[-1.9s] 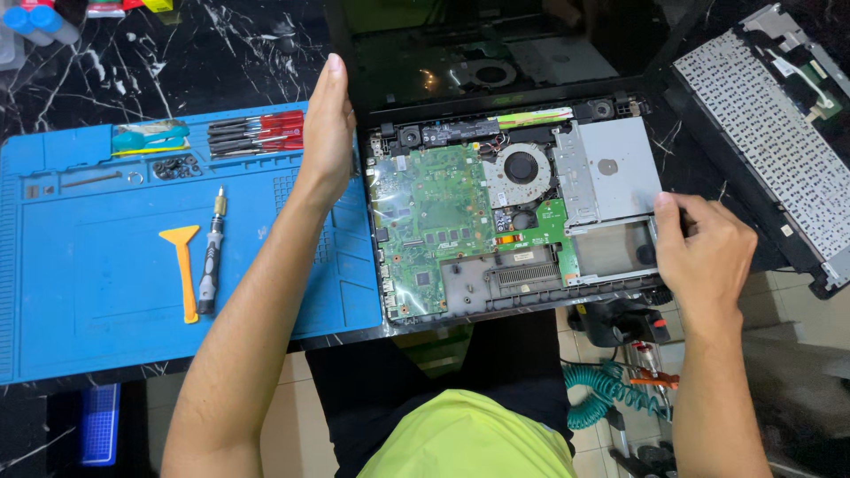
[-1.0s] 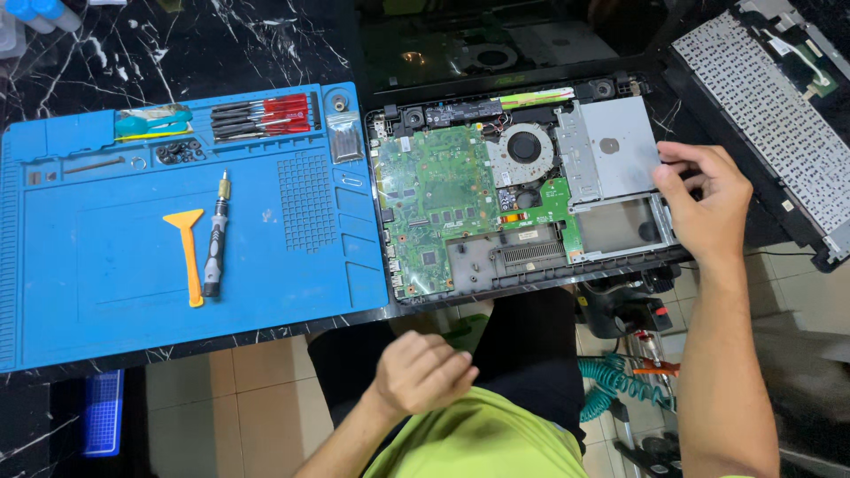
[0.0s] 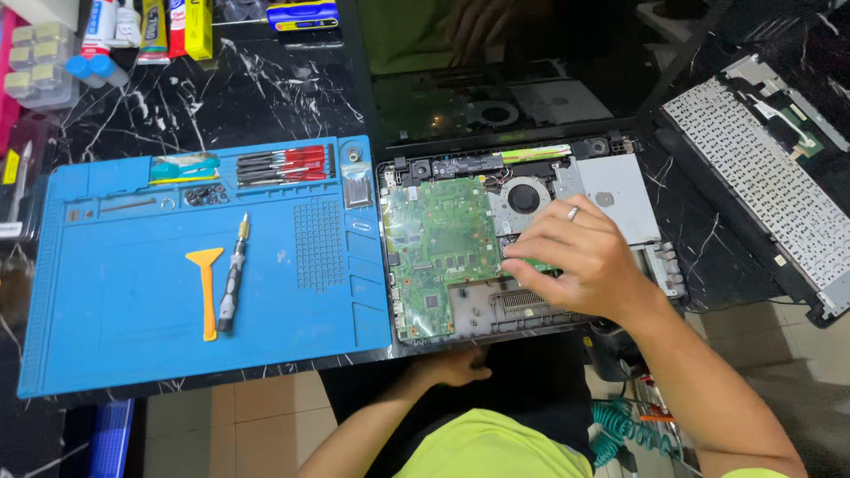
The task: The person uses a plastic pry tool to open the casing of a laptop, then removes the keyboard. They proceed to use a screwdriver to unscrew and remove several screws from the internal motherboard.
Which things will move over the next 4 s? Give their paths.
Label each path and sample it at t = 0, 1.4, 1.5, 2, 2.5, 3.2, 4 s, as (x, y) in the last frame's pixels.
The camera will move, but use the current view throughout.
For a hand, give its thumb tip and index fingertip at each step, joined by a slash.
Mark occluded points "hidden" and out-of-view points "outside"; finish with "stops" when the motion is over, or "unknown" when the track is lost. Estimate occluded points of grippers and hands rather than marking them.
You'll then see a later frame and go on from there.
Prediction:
grey and black screwdriver: (234, 275) (234, 275) (234, 275) (234, 275) (261, 272) (474, 254) (577, 214)
left hand: (491, 371)/(483, 359) (200, 284)/(192, 281) (199, 275)/(192, 275) (242, 242)/(225, 224) (248, 235)/(243, 194) (428, 231)/(407, 207) (299, 275)/(285, 270)
right hand: (504, 259)/(511, 261) (492, 259)/(494, 254) (497, 259)/(499, 255) (542, 258)/(544, 255) (557, 251)/(560, 251) (499, 313)/(489, 255) (589, 202)/(571, 202)

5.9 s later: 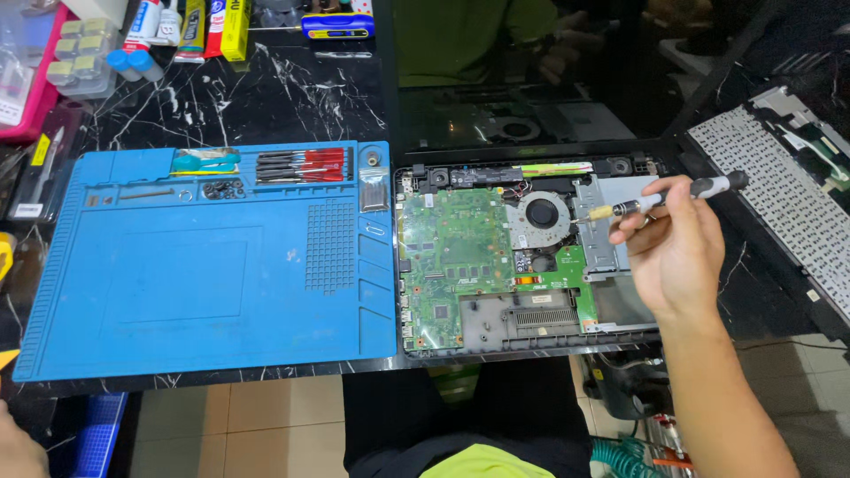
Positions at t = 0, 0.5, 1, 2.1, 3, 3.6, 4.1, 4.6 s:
grey and black screwdriver: (660, 199) (670, 204) (679, 201) (682, 163) (672, 180) (719, 200) (693, 189) (575, 147)
right hand: (682, 182)/(651, 193) (690, 189)/(662, 198) (701, 185)/(666, 195) (660, 168)/(666, 156) (664, 164)/(653, 131) (713, 185)/(694, 162) (695, 162)/(677, 185) (570, 144)/(571, 138)

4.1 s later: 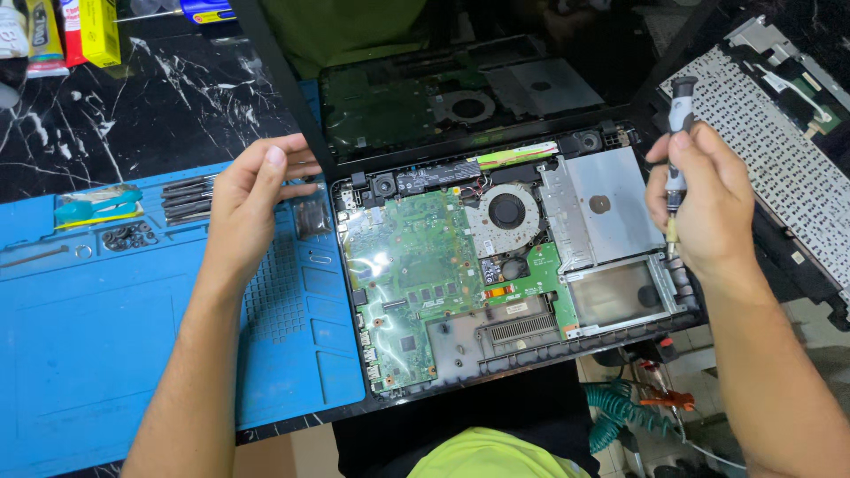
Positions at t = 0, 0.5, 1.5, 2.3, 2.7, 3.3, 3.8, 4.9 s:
grey and black screwdriver: (677, 166) (540, 129) (461, 142) (447, 145) (451, 142) (448, 164) (450, 156) (450, 148)
right hand: (678, 135)/(658, 162) (533, 128)/(535, 118) (448, 161)/(453, 115) (441, 156)/(444, 133) (440, 152)/(433, 123) (410, 136)/(470, 118) (431, 157)/(432, 124) (449, 155)/(427, 121)

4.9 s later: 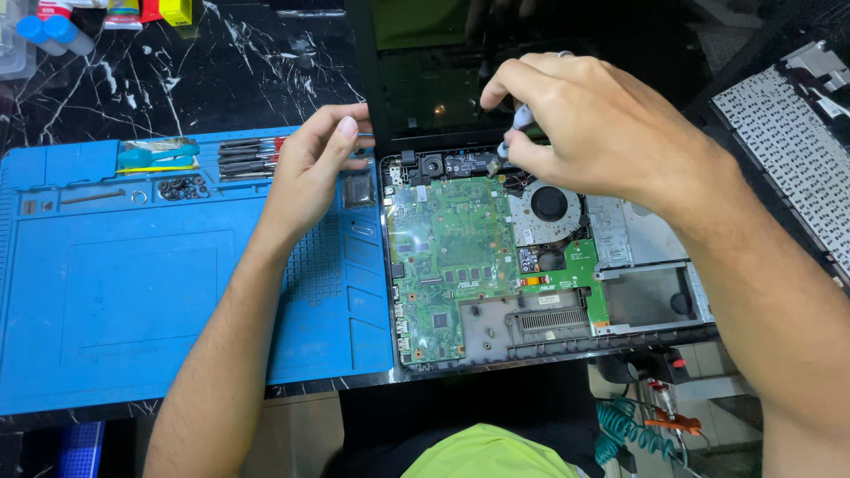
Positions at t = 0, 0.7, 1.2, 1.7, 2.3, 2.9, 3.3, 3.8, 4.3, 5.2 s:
grey and black screwdriver: (515, 131) (518, 132) (524, 129) (525, 127) (528, 129) (537, 119) (512, 119) (538, 125) (572, 121) (547, 122)
tiny screw: hidden hidden hidden hidden hidden (456, 186) (427, 181) hidden hidden hidden
left hand: (352, 125)/(371, 111) (357, 125)/(368, 107) (363, 128)/(367, 108) (363, 128)/(367, 108) (368, 131)/(365, 112) (445, 203)/(444, 193) (424, 181)/(427, 187) (309, 194)/(303, 192) (316, 202)/(310, 199) (301, 201)/(301, 203)
right hand: (514, 138)/(495, 103) (487, 126)/(527, 111) (491, 126)/(532, 110) (499, 131)/(527, 113) (516, 135)/(512, 113) (531, 82)/(546, 79) (510, 79)/(530, 75) (555, 90)/(572, 93) (597, 92)/(611, 93) (578, 104)/(590, 108)

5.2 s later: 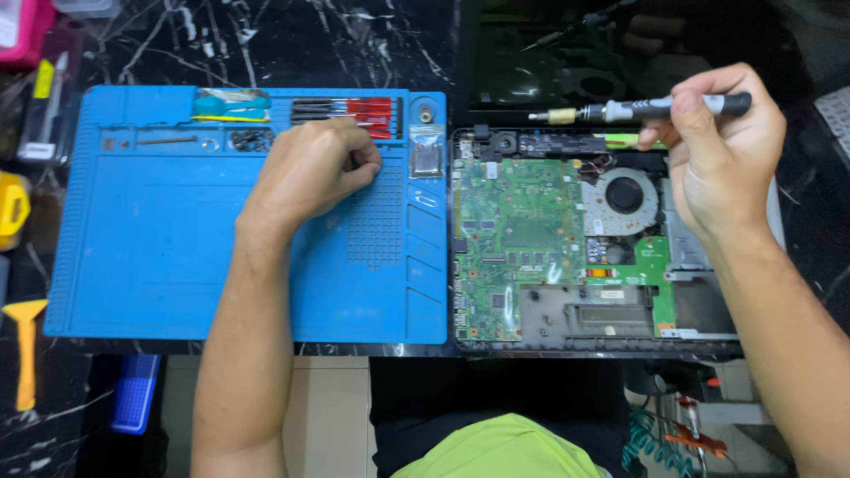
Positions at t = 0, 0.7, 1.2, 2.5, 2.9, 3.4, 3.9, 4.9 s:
grey and black screwdriver: (637, 109) (621, 91) (581, 101) (522, 108) (479, 100) stops
left hand: (366, 168)/(366, 170) (425, 143)/(425, 147) (470, 206)/(456, 165) (471, 197)/(466, 194) (466, 201)/(467, 192) (463, 203)/(466, 179) (465, 202)/(457, 191) (462, 204)/(457, 198)
right hand: (680, 92)/(689, 98) (665, 69)/(653, 72) (616, 69)/(605, 76) (515, 87)/(524, 95) (469, 119)/(479, 75) (476, 124)/(463, 104) (485, 112)/(461, 94) (445, 122)/(492, 89)

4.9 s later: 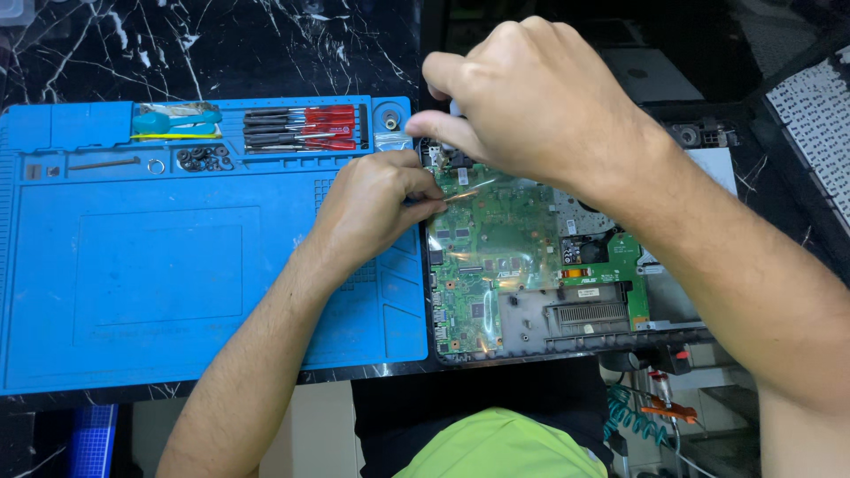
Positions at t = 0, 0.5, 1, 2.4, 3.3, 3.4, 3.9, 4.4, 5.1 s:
grey and black screwdriver: (457, 109) (453, 107) (454, 108) (485, 93) (493, 84) (476, 93) (456, 117) (454, 106) (644, 131)
left hand: (441, 209)/(436, 203) (443, 206)/(434, 204) (443, 205)/(436, 205) (445, 207)/(435, 195) (393, 151)/(393, 148) (379, 152)/(375, 158) (325, 187)/(320, 179) (336, 163)/(321, 153) (447, 188)/(440, 170)
right hand: (419, 127)/(467, 91) (449, 117)/(425, 84) (452, 123)/(430, 91) (462, 89)/(473, 71) (495, 44)/(508, 45) (477, 59)/(492, 56) (453, 88)/(471, 82) (455, 85)/(463, 76) (683, 79)/(655, 97)

